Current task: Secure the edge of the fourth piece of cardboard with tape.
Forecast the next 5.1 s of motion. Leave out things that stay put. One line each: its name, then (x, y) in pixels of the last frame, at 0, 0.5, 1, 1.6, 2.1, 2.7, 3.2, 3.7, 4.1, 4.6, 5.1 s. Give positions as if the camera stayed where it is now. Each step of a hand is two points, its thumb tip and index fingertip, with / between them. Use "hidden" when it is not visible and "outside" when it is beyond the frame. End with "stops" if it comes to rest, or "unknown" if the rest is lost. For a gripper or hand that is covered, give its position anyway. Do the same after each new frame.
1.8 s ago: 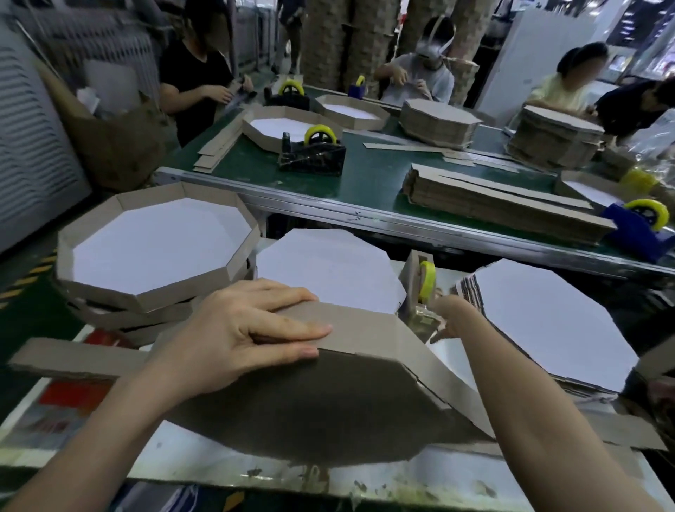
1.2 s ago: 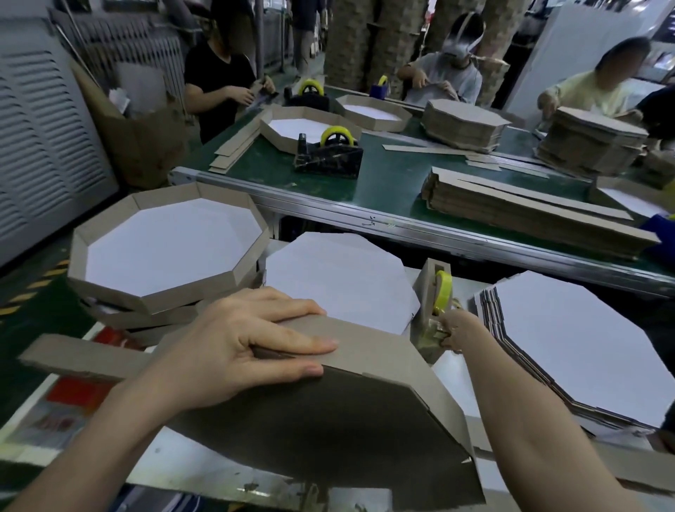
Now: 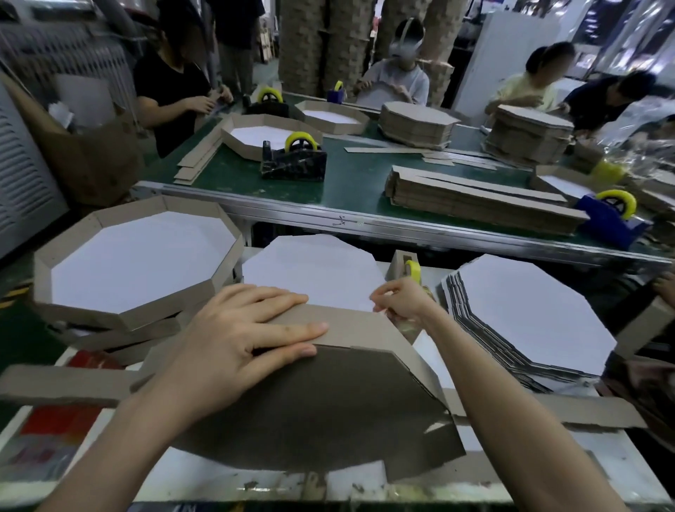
octagonal cardboard tray: (311, 391) (267, 426) (251, 440) (253, 437) (267, 423) (276, 419) stops
piece of clear tape: (376, 303) (300, 273) (291, 347) (300, 353) (303, 353) (317, 350) (314, 353) (317, 349) (316, 347) stops
left hand: (309, 344)/(325, 322) (286, 354)/(295, 318) (278, 355)/(297, 318) (270, 346)/(309, 321) (280, 350)/(316, 334) (313, 364)/(330, 328) (317, 356)/(329, 332) (319, 364)/(325, 314) (299, 363)/(320, 319) (296, 366)/(320, 322) (291, 368)/(313, 311)
right hand: (374, 297)/(373, 295) (329, 276)/(307, 274) (331, 387)/(293, 367) (325, 409)/(287, 401) (343, 308)/(342, 331) (350, 311)/(337, 325) (349, 311)/(338, 331) (352, 311)/(333, 319) (351, 309)/(334, 322) (351, 313)/(334, 323) (301, 358)/(316, 307)

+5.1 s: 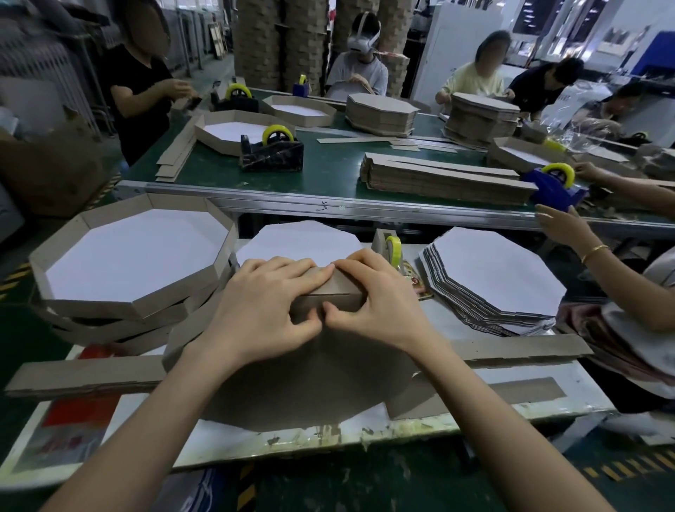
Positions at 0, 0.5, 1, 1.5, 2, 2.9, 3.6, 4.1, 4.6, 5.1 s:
octagonal cardboard tray: (306, 354) (301, 354) (301, 350) (301, 343) (300, 346) (323, 339) (330, 309) (332, 309) (324, 320) (309, 340)
piece of clear tape: hidden hidden hidden hidden hidden hidden hidden (402, 285) (391, 286) (329, 219)
left hand: (317, 311)/(326, 268) (314, 312)/(325, 271) (303, 302)/(317, 261) (348, 311)/(325, 252) (273, 320)/(254, 259) (319, 302)/(333, 281) (321, 278)/(332, 260) (320, 279)/(333, 259) (315, 280)/(331, 260) (316, 290)/(324, 247)
right hand: (325, 302)/(328, 266) (326, 305)/(322, 270) (363, 266)/(375, 297) (359, 261)/(374, 293) (319, 266)/(334, 283) (401, 267)/(397, 271) (395, 269)/(396, 270) (400, 294)/(399, 300) (391, 296)/(386, 298) (336, 224)/(339, 213)

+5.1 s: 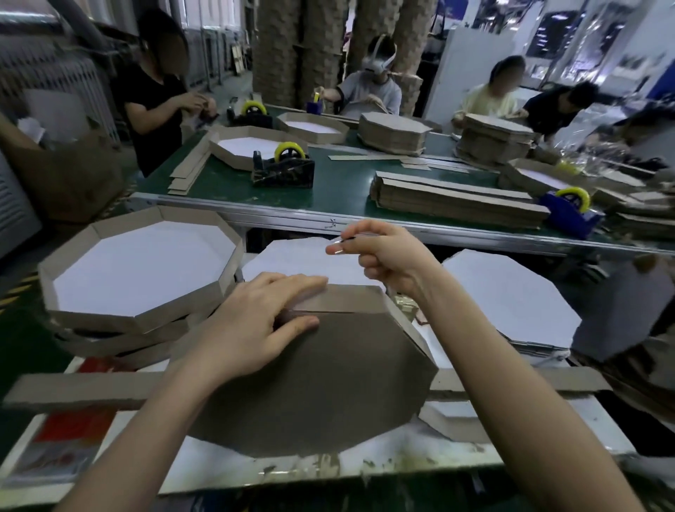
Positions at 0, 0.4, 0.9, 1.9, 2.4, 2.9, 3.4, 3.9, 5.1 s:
octagonal cardboard tray: (309, 372) (291, 393) (291, 397) (294, 398) (295, 394) (299, 390) (300, 385) (299, 377) (313, 397)
piece of clear tape: (335, 243) (329, 319) (325, 333) (332, 339) (335, 335) (334, 325) (334, 325) hidden hidden
left hand: (319, 319)/(329, 273) (315, 329)/(304, 247) (309, 328)/(330, 294) (315, 332)/(332, 301) (313, 334)/(337, 304) (337, 329)/(336, 312) (325, 361)/(332, 271) (366, 349)/(331, 296) (337, 350)/(349, 319)
right hand: (343, 248)/(346, 237) (342, 318)/(335, 313) (337, 350)/(323, 351) (370, 354)/(360, 364) (359, 288)/(353, 297) (360, 288)/(373, 318) (360, 288)/(373, 318) (390, 279)/(384, 312) (353, 304)/(386, 326)

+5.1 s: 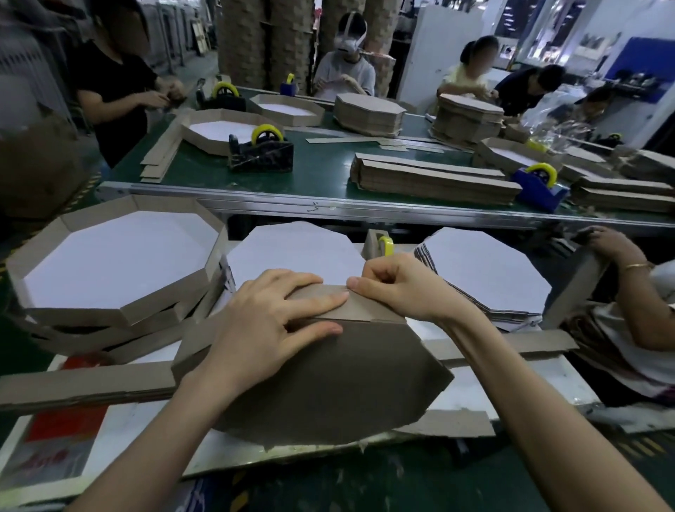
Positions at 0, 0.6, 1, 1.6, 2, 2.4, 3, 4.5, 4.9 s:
octagonal cardboard tray: (314, 367) (328, 340) (339, 319) (341, 316) (342, 315) (335, 326) (316, 363) (302, 365) (309, 367)
piece of clear tape: hidden hidden hidden (394, 282) (396, 297) (366, 256) (326, 262) (344, 299) (349, 308)
left hand: (337, 320)/(345, 293) (330, 300)/(336, 279) (341, 280)/(349, 265) (347, 274)/(351, 258) (345, 275)/(349, 258) (338, 278)/(352, 263) (329, 303)/(323, 234) (318, 292)/(344, 273) (325, 301)/(351, 283)
right hand: (347, 279)/(380, 298) (390, 273)/(391, 274) (388, 282)/(387, 280) (392, 289)/(394, 293) (396, 301)/(397, 308) (357, 264)/(362, 241) (360, 257)/(337, 256) (385, 333)/(380, 345) (365, 260)/(380, 291)

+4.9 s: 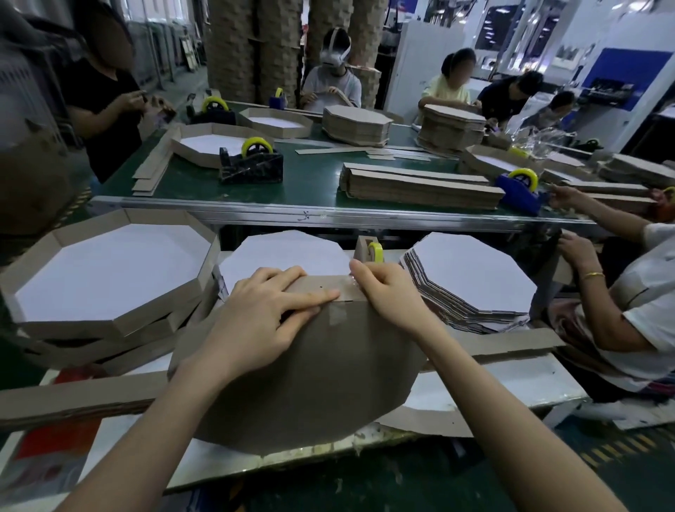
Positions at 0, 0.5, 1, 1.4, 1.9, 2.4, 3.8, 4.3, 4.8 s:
octagonal cardboard tray: (301, 367) (304, 364) (302, 364) (302, 362) (290, 356) (262, 358) (282, 359) (301, 334) (308, 313)
left hand: (314, 302)/(338, 284) (350, 297)/(352, 289) (341, 330)/(332, 257) (377, 321)/(341, 280) (289, 319)/(254, 275) (263, 322)/(231, 250) (292, 311)/(305, 288) (299, 291)/(310, 278) (302, 278)/(313, 262)
right hand: (352, 264)/(366, 292) (355, 269)/(373, 294) (352, 269)/(372, 295) (353, 266)/(350, 290) (305, 269)/(322, 294) (280, 276)/(285, 285) (291, 269)/(310, 295) (382, 284)/(380, 280) (377, 275)/(375, 272)

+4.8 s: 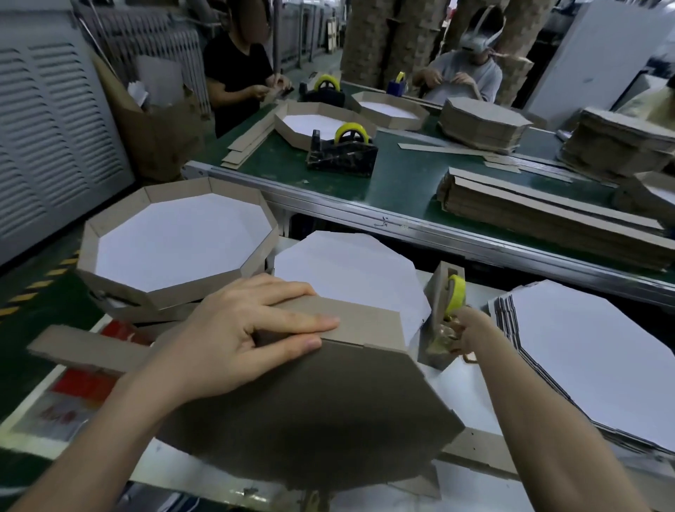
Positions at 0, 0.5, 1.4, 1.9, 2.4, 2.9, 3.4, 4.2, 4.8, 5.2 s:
octagonal cardboard tray: (306, 396) (315, 398) (274, 432) (247, 469) (227, 475) (232, 466) (249, 456) (261, 454) (267, 455) (274, 457)
piece of clear tape: hidden (455, 340) (360, 263) (299, 323) (292, 379) (303, 387) (303, 379) (311, 392) (314, 401) (326, 398)
left hand: (315, 338)/(341, 315) (319, 340)/(344, 317) (297, 360)/(319, 309) (286, 393)/(285, 311) (280, 387)/(286, 336) (276, 382)/(300, 353) (274, 368)/(292, 340) (281, 386)/(303, 349) (275, 386)/(317, 356) (320, 391)/(334, 364)
right hand: (451, 320)/(449, 316) (449, 353)/(449, 360) (368, 273)/(363, 248) (328, 321)/(322, 314) (315, 391)/(309, 388) (335, 404)/(329, 424) (406, 363)/(385, 376) (345, 325)/(341, 341) (366, 324)/(378, 366) (372, 326)/(378, 373)

